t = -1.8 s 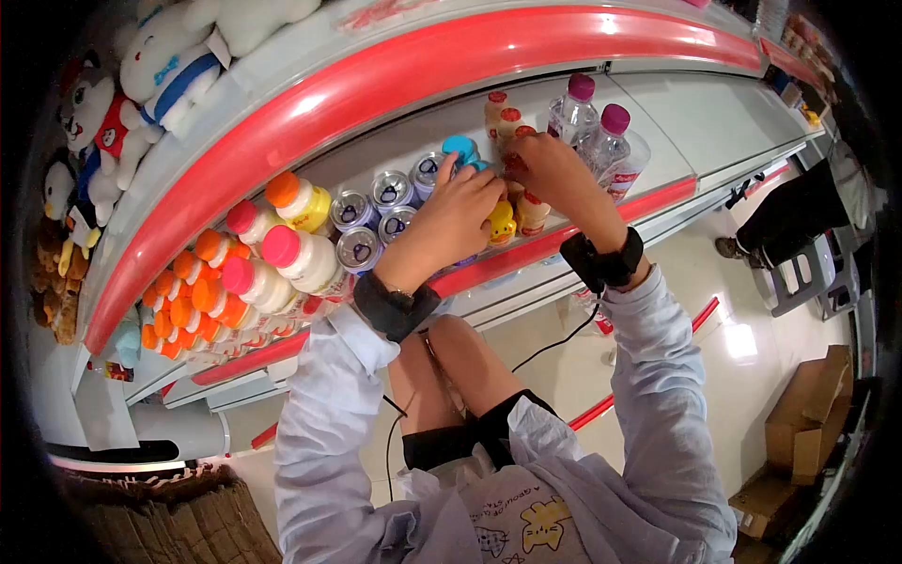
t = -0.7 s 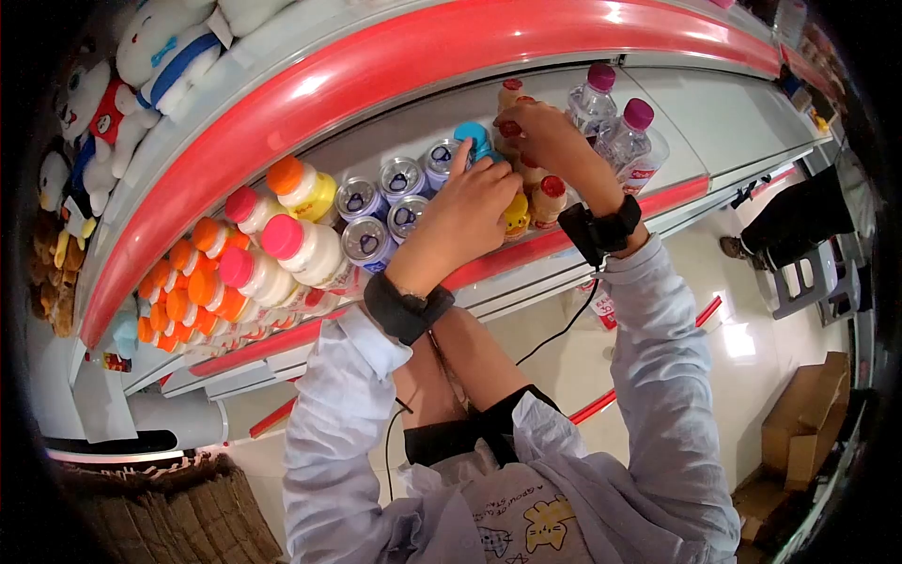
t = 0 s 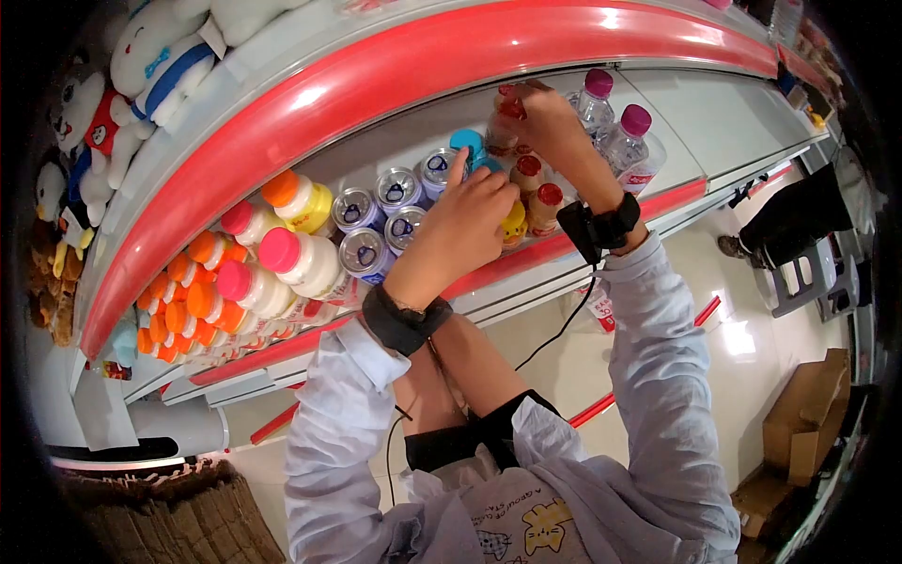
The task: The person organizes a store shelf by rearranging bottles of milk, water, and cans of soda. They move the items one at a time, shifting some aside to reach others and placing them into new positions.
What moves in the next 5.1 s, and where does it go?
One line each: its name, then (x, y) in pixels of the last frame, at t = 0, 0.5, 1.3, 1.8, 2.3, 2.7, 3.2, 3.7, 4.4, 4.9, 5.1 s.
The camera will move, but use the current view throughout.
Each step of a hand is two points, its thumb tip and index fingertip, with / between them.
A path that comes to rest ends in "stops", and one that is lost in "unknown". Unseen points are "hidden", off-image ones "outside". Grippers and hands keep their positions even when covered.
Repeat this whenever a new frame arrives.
small red-capped milk bottle: (503, 128) (510, 144) stops
small red-capped milk bottle: hidden hidden (512, 119) (498, 129) (498, 125) (509, 128) (502, 145) (504, 147) (494, 127) stops
small red-capped milk bottle: (505, 96) (505, 96) (505, 96) (505, 96) (505, 96) (505, 96) hidden hidden hidden (484, 109) (483, 109)
left hand: (491, 217)/(508, 200) (492, 217)/(509, 201) (495, 218)/(508, 202) (498, 215)/(508, 200) (498, 215)/(510, 194) (497, 137)/(500, 116) (502, 103)/(504, 87) (494, 95)/(495, 79) (479, 94)/(477, 77) (494, 104)/(489, 84) (518, 141)/(514, 121)
right hand: (507, 121)/(513, 104) (510, 140)/(509, 123) (519, 122)/(513, 116) (503, 133)/(487, 126) (503, 128)/(485, 117) (499, 134)/(493, 126) (492, 152)/(487, 137) (493, 146)/(495, 132) (519, 149)/(523, 120) (550, 122)/(515, 128) (539, 129)/(500, 141)

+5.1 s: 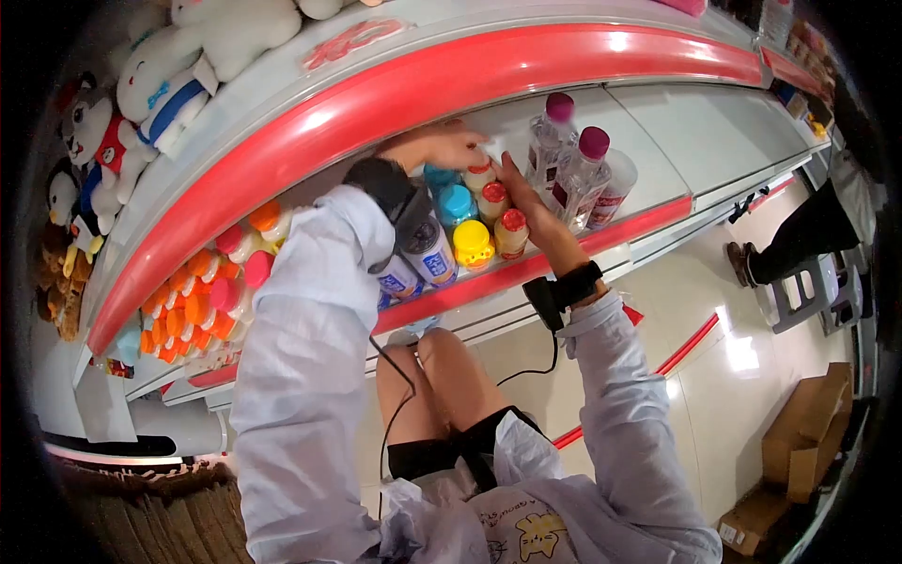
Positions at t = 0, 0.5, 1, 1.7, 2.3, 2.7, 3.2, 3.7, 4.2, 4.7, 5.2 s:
purple-capped water bottle: (581, 179) (581, 179) (573, 198) (548, 194) stops
purple-capped water bottle: (551, 141) (551, 141) (551, 141) (551, 141) (541, 143) (527, 150) (529, 160) (536, 125) stops
white drink cup with red label: (610, 188) (610, 188) (610, 188) (610, 188) (610, 188) (610, 188) (605, 188) (585, 201) stops
left hand: (488, 166)/(489, 146) (530, 233)/(509, 178) (498, 234)/(504, 205) (511, 239)/(504, 211) (560, 127)/(551, 94) (547, 133)/(533, 99) (551, 114)/(525, 77) (567, 198)/(583, 149) (566, 198)/(580, 156) (561, 200)/(575, 160) (579, 197)/(561, 128)
right hand: (507, 154)/(473, 166) (537, 140)/(515, 122) (572, 142)/(596, 145) (573, 121)/(574, 124) (563, 110)/(555, 121) (550, 129)/(535, 121) (638, 146)/(615, 147) (611, 164)/(582, 171) (608, 167)/(579, 172) (609, 171)/(577, 175) (610, 159)/(583, 158)

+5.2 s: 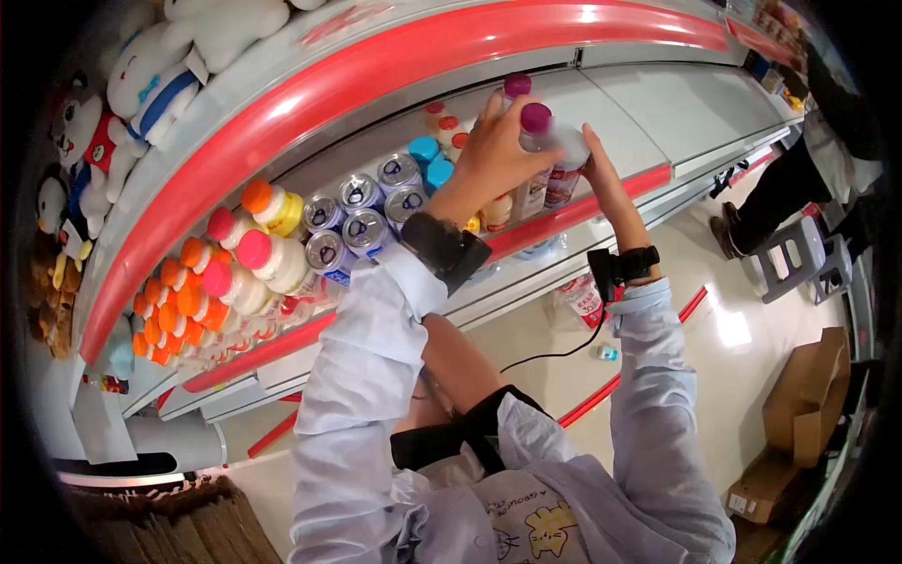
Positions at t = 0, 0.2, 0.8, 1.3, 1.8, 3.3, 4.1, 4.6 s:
left hand: (560, 159)/(538, 98) (556, 159)/(531, 115) (558, 164)/(533, 119) (499, 192)/(475, 129) (421, 250)/(411, 185) (403, 237)/(385, 175) (290, 267)/(263, 223) (290, 204)/(288, 180)
right hand: (587, 126)/(560, 130) (594, 140)/(561, 138) (598, 151)/(563, 143) (594, 137)/(584, 122) (568, 157)/(561, 129) (576, 166)/(558, 126) (365, 207)/(360, 174) (368, 205)/(362, 176)

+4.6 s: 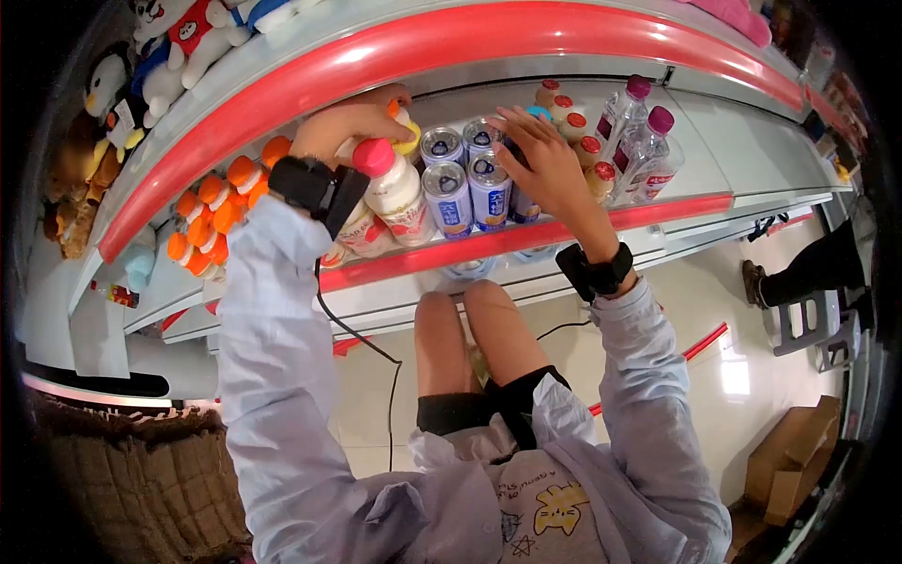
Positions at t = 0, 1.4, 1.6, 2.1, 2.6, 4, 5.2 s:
purple-capped water bottle: (640, 152) (640, 152) (640, 152) (640, 152) (640, 152) (640, 152) (667, 155)
white drink cup with red label: (657, 171) (657, 171) (657, 171) (657, 171) (657, 171) (684, 163) (700, 169)
left hand: (405, 129)/(403, 108) (390, 144)/(398, 108) (415, 124)/(392, 96) (400, 138)/(387, 94) (400, 138)/(386, 99) (545, 197)/(553, 140) (545, 196)/(552, 140)
right hand: (498, 149)/(495, 121) (495, 149)/(496, 123) (520, 138)/(521, 108) (530, 118)/(525, 102) (525, 123)/(516, 107) (674, 184)/(688, 160) (665, 140)/(687, 127)

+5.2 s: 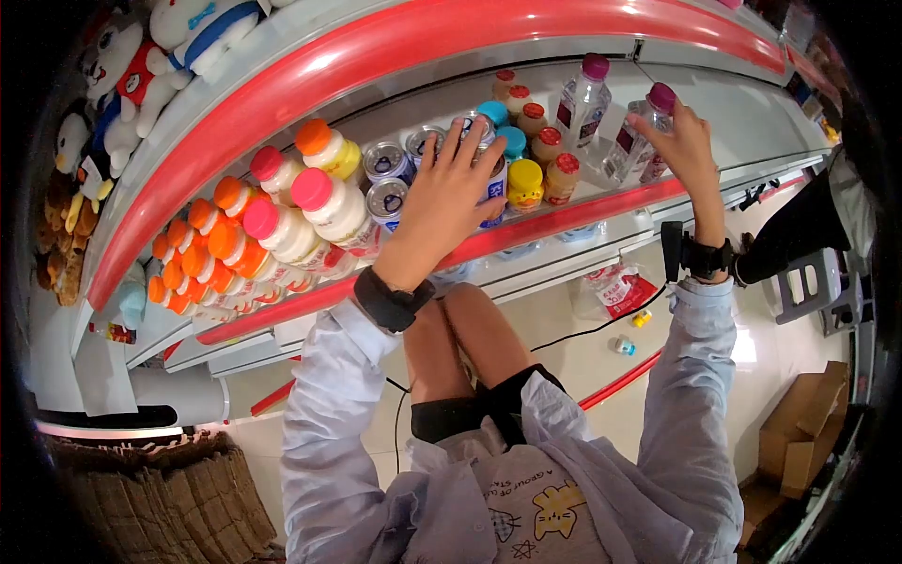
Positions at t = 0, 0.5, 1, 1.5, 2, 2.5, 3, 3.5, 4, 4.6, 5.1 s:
small red-capped milk bottle: (561, 178) (561, 178) (561, 178) (561, 178) (561, 178) (561, 178) (561, 178) (585, 174) (600, 170) (593, 174) (593, 174)
small red-capped milk bottle: (545, 147) (545, 147) (545, 147) (545, 147) (545, 147) (545, 147) (545, 147) (545, 147) (545, 147) (563, 149) (583, 145)
purple-capped water bottle: (582, 103) (579, 105) (601, 107) (605, 104) (609, 95) stops
right hand: (632, 122)/(656, 104) (575, 72)/(588, 50) (613, 69)/(617, 49) (621, 70)/(631, 46) (636, 111)/(661, 96) (640, 108)/(667, 98) (618, 145)/(634, 117) (592, 164)/(593, 150) (611, 160)/(613, 147) (567, 143)/(570, 129) (589, 132)/(598, 127)

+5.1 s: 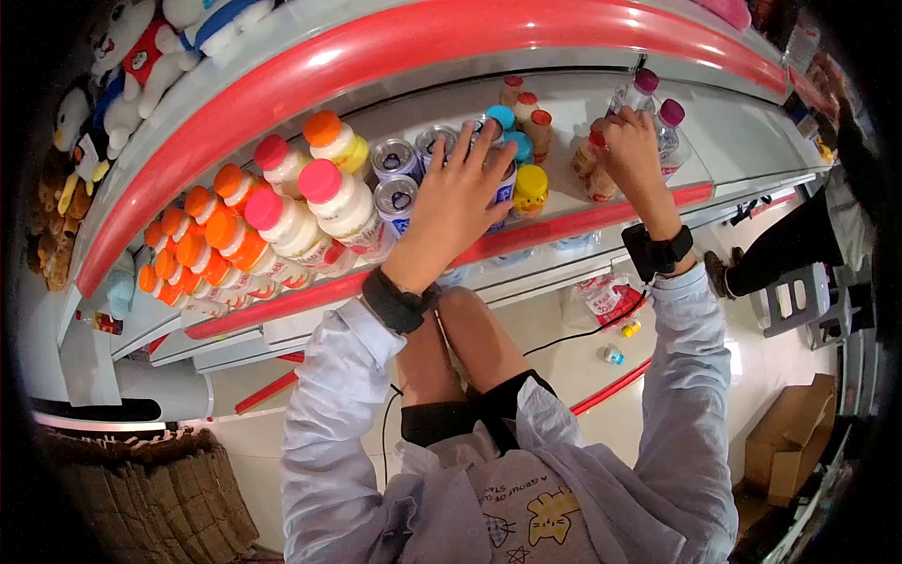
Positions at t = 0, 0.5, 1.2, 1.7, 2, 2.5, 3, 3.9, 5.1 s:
small red-capped milk bottle: (538, 134) (538, 134) (568, 131) (575, 129) (574, 127) (571, 131) (571, 131) hidden hidden
small red-capped milk bottle: (526, 109) (526, 109) (526, 109) (526, 109) (526, 109) (526, 109) (526, 109) (526, 109) (554, 113)
right hand: (594, 142)/(603, 137) (596, 139)/(602, 132) (575, 115)/(581, 111) (584, 116)/(587, 110) (581, 118)/(584, 108) (576, 114)/(579, 99) (599, 138)/(601, 133) (547, 118)/(545, 96) (561, 100)/(560, 87)

